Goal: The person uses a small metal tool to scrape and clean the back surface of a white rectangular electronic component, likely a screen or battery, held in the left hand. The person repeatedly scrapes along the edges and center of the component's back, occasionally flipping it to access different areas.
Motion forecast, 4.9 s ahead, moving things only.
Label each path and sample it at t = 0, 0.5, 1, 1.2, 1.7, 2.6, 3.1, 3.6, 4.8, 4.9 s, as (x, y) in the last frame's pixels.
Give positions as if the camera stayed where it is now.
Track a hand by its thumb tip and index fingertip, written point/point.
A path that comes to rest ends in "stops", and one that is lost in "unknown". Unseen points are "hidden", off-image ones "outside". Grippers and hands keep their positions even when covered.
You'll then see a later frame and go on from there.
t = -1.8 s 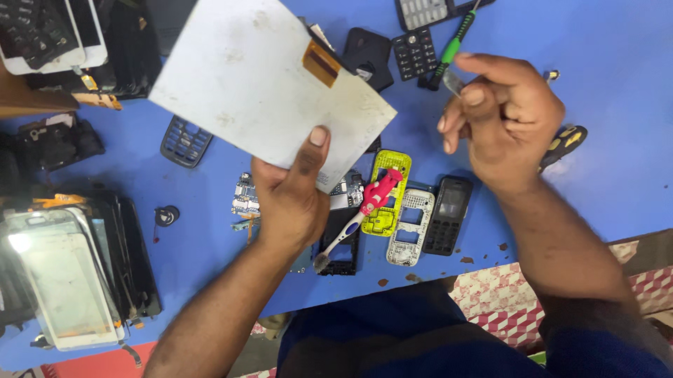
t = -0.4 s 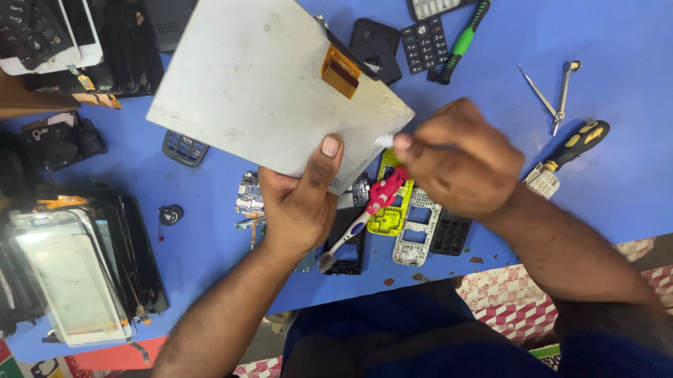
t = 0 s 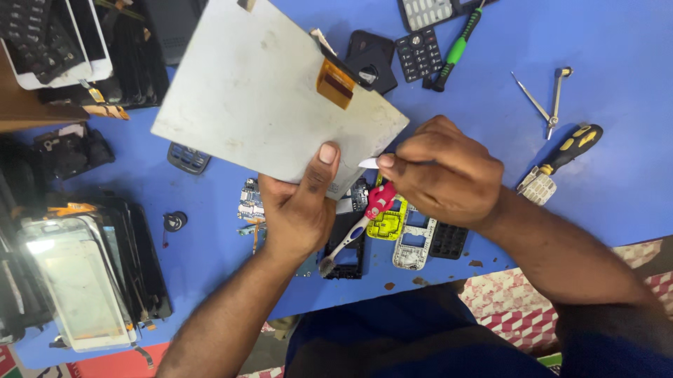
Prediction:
white rectangular display panel with orange ribbon cable: (276, 101) (273, 99) (268, 97) (270, 97) (269, 96) (272, 95) (267, 93) (272, 91) (289, 91) (291, 94)
small metal scraper blade: (372, 163) (378, 156) (386, 146) (386, 146) (389, 142) (385, 150) (407, 122) (416, 109) (426, 99) (405, 137)
left hand: (327, 149)/(324, 133) (327, 149)/(321, 131) (322, 148)/(313, 127) (324, 147)/(316, 130) (325, 147)/(322, 133) (321, 147)/(313, 126) (319, 146)/(311, 127) (323, 148)/(318, 133) (336, 149)/(335, 144) (337, 148)/(337, 148)
right hand: (383, 165)/(397, 166) (388, 156)/(399, 155) (388, 153)/(408, 159) (386, 153)/(397, 149) (390, 149)/(401, 148) (396, 150)/(411, 151) (405, 135)/(416, 133) (422, 122)/(430, 116) (425, 116)/(428, 117) (414, 138)/(423, 139)

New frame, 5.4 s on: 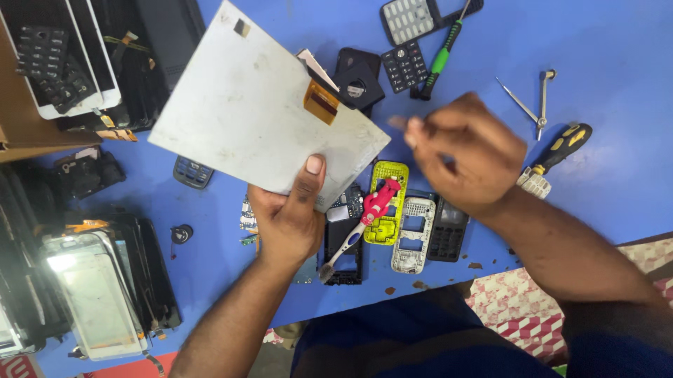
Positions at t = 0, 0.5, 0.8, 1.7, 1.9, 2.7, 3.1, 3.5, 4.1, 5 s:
white rectangular display panel with orange ribbon cable: (267, 113) (253, 118) (254, 115) (265, 116) (264, 117) (264, 117) (263, 117) (260, 122) (259, 123) (265, 119)
small metal scraper blade: (400, 123) (379, 138) (374, 146) (377, 156) (381, 157) (391, 150) (388, 151) (377, 153) (379, 146) (367, 158)
left hand: (315, 162)/(312, 148) (303, 159)/(291, 134) (303, 158)/(293, 135) (312, 161)/(302, 138) stops
right hand: (392, 139)/(403, 143) (387, 144)/(394, 145) (385, 155)/(394, 149) (388, 153)/(396, 157) (386, 155)/(395, 158) (393, 151)/(400, 148) (401, 148)/(408, 143) (393, 154)/(397, 152) (394, 146)/(399, 146) (369, 171)/(373, 171)

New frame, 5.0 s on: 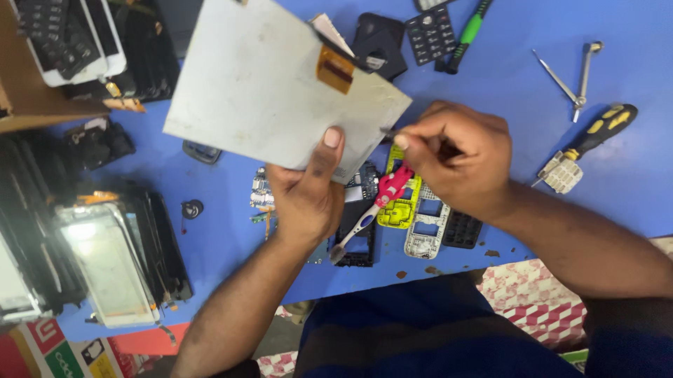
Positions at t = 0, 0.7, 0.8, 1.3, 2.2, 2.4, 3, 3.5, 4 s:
small metal scraper blade: (390, 133) (358, 180) (368, 160) (364, 173) (371, 163) (356, 177) (394, 131) (401, 121) (394, 128)
right hand: (391, 148)/(396, 148) (372, 174)/(375, 173) (372, 169)/(377, 167) (367, 176)/(377, 175) (375, 163)/(382, 160) (372, 170)/(376, 169) (403, 135)/(409, 133) (404, 130)/(413, 132) (400, 134)/(406, 136)

